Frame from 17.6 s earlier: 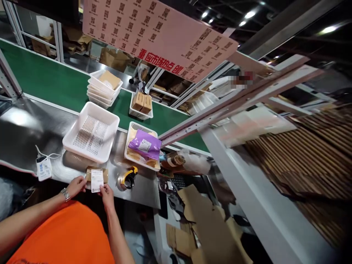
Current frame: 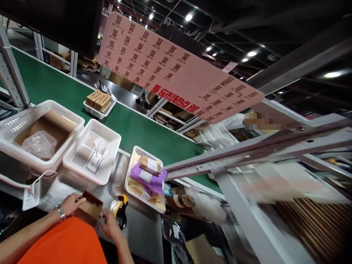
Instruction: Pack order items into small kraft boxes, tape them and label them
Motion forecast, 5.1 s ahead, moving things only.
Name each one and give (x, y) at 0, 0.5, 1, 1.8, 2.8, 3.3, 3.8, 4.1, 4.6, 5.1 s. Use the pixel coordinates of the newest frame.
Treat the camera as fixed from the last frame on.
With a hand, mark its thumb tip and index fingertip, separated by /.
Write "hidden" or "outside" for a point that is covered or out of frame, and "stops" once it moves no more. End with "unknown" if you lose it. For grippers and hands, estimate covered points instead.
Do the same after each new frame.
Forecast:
small folding kraft box: hidden (91, 206) (90, 209) (82, 199) (85, 201) (89, 204) (91, 204) (86, 201) (89, 203) (89, 204)
yellow and black tape dispenser: (119, 211) (119, 211) (119, 211) (119, 211) (119, 211) (119, 211) (119, 211) (119, 211) (117, 209) (103, 210)
small item in clear wrapping: (99, 145) (99, 144) (99, 143) (83, 197) (86, 203) (89, 207) hidden hidden hidden hidden

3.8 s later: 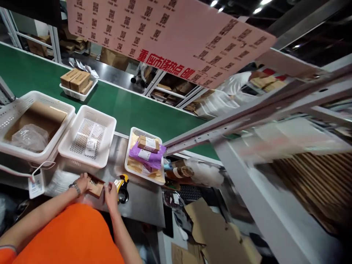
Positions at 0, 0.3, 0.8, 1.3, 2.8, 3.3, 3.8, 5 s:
small folding kraft box: (95, 186) (91, 185) (94, 185) (93, 187) (88, 185) (90, 184) (92, 184) (102, 192)
yellow and black tape dispenser: (121, 189) (121, 189) (119, 188) (105, 190) (97, 188) (104, 191) (104, 191) hidden
left hand: (91, 188)/(88, 178) (91, 187)/(86, 176) (90, 180)/(86, 179) (92, 180)/(89, 183) (92, 173)/(85, 182) (91, 172)/(87, 180) (89, 175)/(88, 179) (97, 200)/(107, 184)
right hand: (104, 184)/(105, 183) (95, 193)/(95, 183) (112, 192)/(124, 186) (112, 186)/(109, 182) (97, 192)/(97, 185) (104, 200)/(104, 190) (104, 199)/(104, 189) unknown

